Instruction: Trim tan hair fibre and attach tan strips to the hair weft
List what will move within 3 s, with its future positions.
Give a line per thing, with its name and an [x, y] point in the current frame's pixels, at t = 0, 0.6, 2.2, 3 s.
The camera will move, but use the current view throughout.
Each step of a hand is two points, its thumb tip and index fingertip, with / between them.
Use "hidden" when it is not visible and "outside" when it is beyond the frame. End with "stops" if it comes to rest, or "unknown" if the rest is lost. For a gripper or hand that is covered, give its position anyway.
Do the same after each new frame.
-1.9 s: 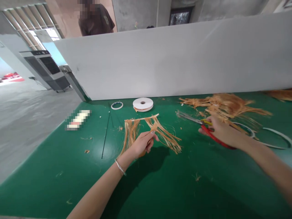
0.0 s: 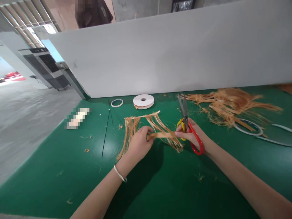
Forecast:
red and yellow scissors: [187, 122] [184, 130] [180, 128] hidden
short tan strip: [162, 135] [150, 138] [162, 130] [159, 128]
left hand: [154, 138]/[154, 134] [154, 128]/[155, 134] [156, 129]/[150, 129] [158, 132]/[152, 134]
right hand: [173, 133]/[181, 128] [179, 140]/[184, 128] [173, 135]/[179, 129] unknown

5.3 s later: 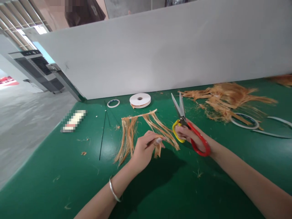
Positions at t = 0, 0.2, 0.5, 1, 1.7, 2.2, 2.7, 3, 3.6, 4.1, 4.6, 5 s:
red and yellow scissors: [184, 122] [185, 124] [186, 126] [176, 135] [177, 135] [226, 113] [244, 112] [259, 112] stops
short tan strip: [158, 146] [154, 143] [153, 140] [157, 140] [159, 142] [160, 139] [160, 130] [158, 138] [162, 144] [164, 149] [160, 144] [165, 146]
left hand: [162, 138]/[168, 144] [156, 134]/[159, 135] [156, 134]/[145, 135] [158, 138]/[145, 134] [161, 137]/[146, 134] [160, 136]/[151, 135] [162, 138]/[158, 140] [165, 140]/[159, 134] [169, 153]/[168, 135] [165, 145]/[168, 139] [162, 143]/[163, 135] [166, 147]/[167, 137]

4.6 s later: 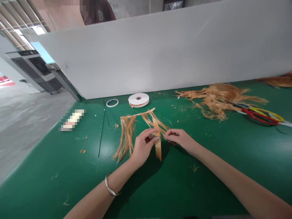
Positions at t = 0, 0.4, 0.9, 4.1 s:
short tan strip: [157, 140] [162, 142] [163, 144] [155, 148]
left hand: [159, 139]/[161, 131] [163, 143]/[164, 134] [164, 144]/[165, 134] [157, 139]/[156, 135]
right hand: [166, 138]/[166, 140] [164, 139]/[167, 141] [165, 137]/[167, 139] [158, 135]/[155, 125]

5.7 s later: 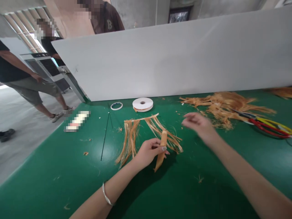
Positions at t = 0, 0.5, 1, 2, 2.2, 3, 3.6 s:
red and yellow scissors: [257, 120] [254, 118] [251, 116] stops
short tan strip: [162, 151] [158, 148] [204, 109] [186, 121] stops
long tan strip: hidden hidden hidden [187, 122] [180, 125] [149, 134] [150, 134]
left hand: [169, 147]/[164, 146] [162, 140]/[163, 138] [198, 111]/[198, 104] [173, 105]/[175, 110] [165, 108]/[164, 107] [147, 120]/[146, 116] [144, 119]/[146, 116]

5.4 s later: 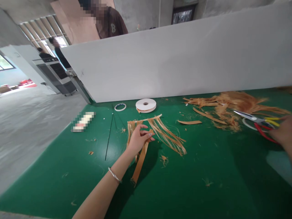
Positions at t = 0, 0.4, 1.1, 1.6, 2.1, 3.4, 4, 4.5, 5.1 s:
red and yellow scissors: [259, 122] [208, 116] [178, 141] [179, 142] [178, 142] [190, 124] [176, 134] [183, 127] [183, 131]
long tan strip: [142, 157] [140, 155] [142, 153] [143, 154] [144, 154] [157, 153] [151, 133] [156, 136] [158, 146]
left hand: [154, 133]/[147, 129] [155, 133]/[146, 127] [155, 132]/[145, 126] [156, 132]/[145, 126] [156, 132]/[145, 126] [159, 135]/[157, 130] [137, 125]/[131, 127] [140, 130]/[138, 126] [171, 143]/[169, 152]
right hand: [259, 114]/[278, 114] [200, 120]/[209, 114] [175, 148]/[184, 142] [174, 148]/[185, 143] [173, 148]/[184, 143] [175, 136]/[182, 136] [164, 141]/[175, 136] [172, 134]/[183, 131] [174, 143]/[180, 135]

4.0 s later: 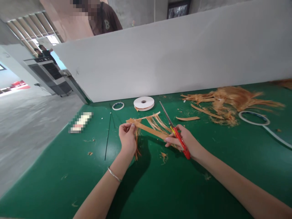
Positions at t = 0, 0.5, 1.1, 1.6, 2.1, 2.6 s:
red and yellow scissors: [175, 131] [181, 124] [181, 128] [179, 130] [177, 132] [176, 133]
long tan strip: [150, 131] [155, 134] [157, 143] [151, 126] [154, 127] [154, 128]
left hand: [135, 123]/[129, 126] [139, 129]/[136, 125] [170, 141]/[168, 150] [154, 127]/[154, 130] [156, 128]/[156, 131] [157, 129]/[158, 131]
right hand: [163, 139]/[174, 133] [171, 131]/[181, 128] [173, 140]/[178, 132] unknown

